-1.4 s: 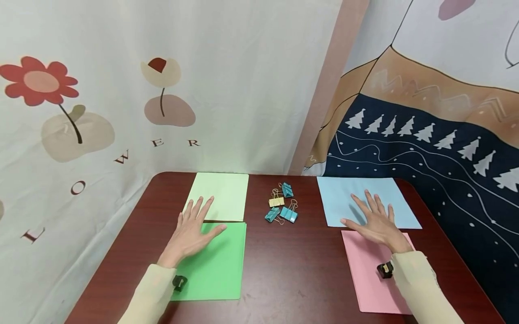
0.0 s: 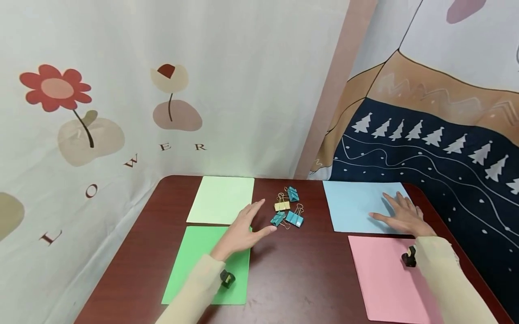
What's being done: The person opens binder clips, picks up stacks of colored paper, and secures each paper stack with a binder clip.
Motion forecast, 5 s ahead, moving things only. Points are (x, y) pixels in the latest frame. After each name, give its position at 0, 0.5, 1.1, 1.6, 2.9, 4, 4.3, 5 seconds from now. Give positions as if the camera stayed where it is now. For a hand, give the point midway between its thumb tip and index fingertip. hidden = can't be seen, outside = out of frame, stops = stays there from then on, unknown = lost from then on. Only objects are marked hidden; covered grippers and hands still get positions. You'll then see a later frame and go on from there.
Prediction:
teal binder clip: (277, 219) (277, 219) (281, 221) (283, 222) (277, 230) (274, 217) (273, 216) (266, 215)
left hand: (262, 213) (277, 216) (281, 223) (274, 215) (270, 223) (260, 212) (259, 212) (252, 212)

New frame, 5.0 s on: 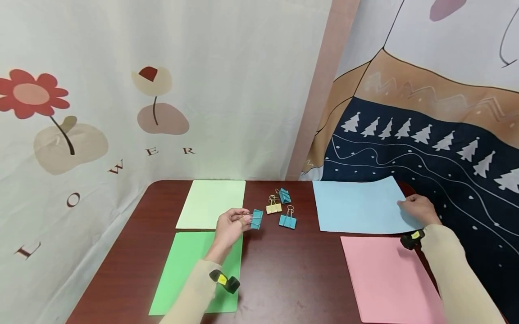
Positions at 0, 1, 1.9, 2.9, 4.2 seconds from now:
light blue paper stack: (362, 206) (368, 198) (346, 203) (328, 209) (337, 209)
teal binder clip: (256, 219) (258, 212) (269, 204) (270, 205) (287, 207)
left hand: (242, 215) (244, 209) (253, 202) (255, 204) (274, 206)
right hand: (400, 203) (406, 197) (383, 203) (366, 205) (375, 205)

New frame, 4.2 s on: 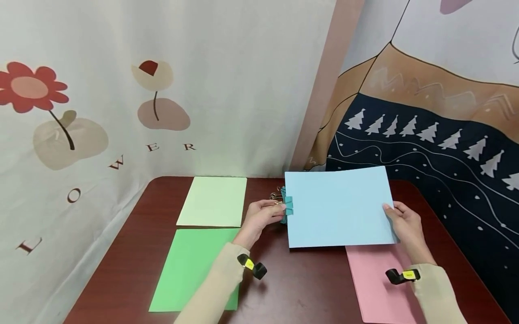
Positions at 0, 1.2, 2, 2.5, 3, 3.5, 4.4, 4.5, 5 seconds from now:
light blue paper stack: (340, 208) (372, 199) (376, 201) (379, 206) stops
teal binder clip: (289, 205) (323, 195) (331, 197) stops
left hand: (275, 204) (311, 195) (321, 197) (324, 200) (321, 200) (317, 189) (272, 187) (269, 190) (268, 193)
right hand: (379, 204) (410, 194) (415, 197) (417, 204) (417, 205) (417, 202) (400, 229) (398, 233) (394, 251)

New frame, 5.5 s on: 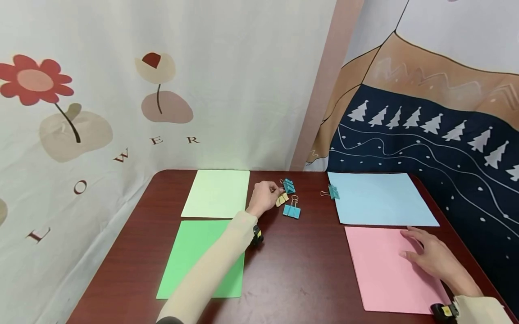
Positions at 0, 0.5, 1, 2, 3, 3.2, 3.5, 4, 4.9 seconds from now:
pink paper stack: (393, 268) (393, 268) (393, 268) (393, 268) (393, 268) (393, 268) (395, 266) (392, 254) (365, 229)
yellow binder clip: (282, 199) (280, 201) (277, 200) (271, 204) (271, 204) (272, 204) (272, 204) (273, 206) (282, 206)
left hand: (275, 192) (270, 192) (268, 198) (263, 198) (261, 198) (262, 198) (262, 199) (261, 200) (267, 202)

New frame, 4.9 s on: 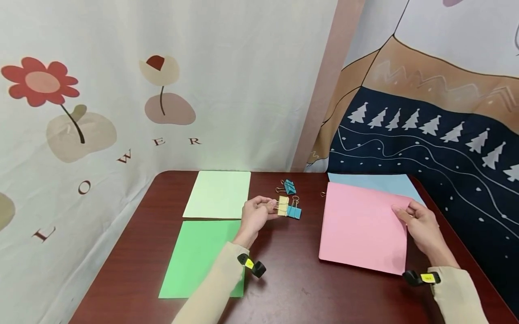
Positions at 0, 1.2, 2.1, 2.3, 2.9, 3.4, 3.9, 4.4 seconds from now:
pink paper stack: (365, 229) (344, 221) (341, 222) (341, 221) (338, 222) (338, 223) (358, 229) (383, 243)
yellow binder clip: (283, 206) (295, 210) (298, 213) (298, 214) (299, 214) (299, 212) (318, 222) (341, 237)
left hand: (268, 202) (281, 207) (284, 209) (284, 209) (284, 209) (288, 207) (303, 222) (328, 240)
right hand: (387, 207) (366, 202) (361, 201) (362, 201) (358, 201) (360, 201) (376, 206) (401, 213)

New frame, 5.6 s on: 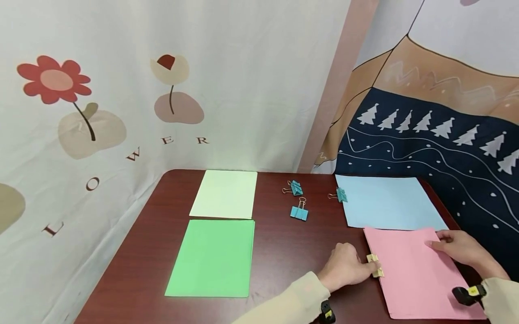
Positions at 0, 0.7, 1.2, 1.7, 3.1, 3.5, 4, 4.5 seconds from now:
left hand: (362, 271) (363, 275) (354, 252) (308, 218) (202, 235) (200, 244) stops

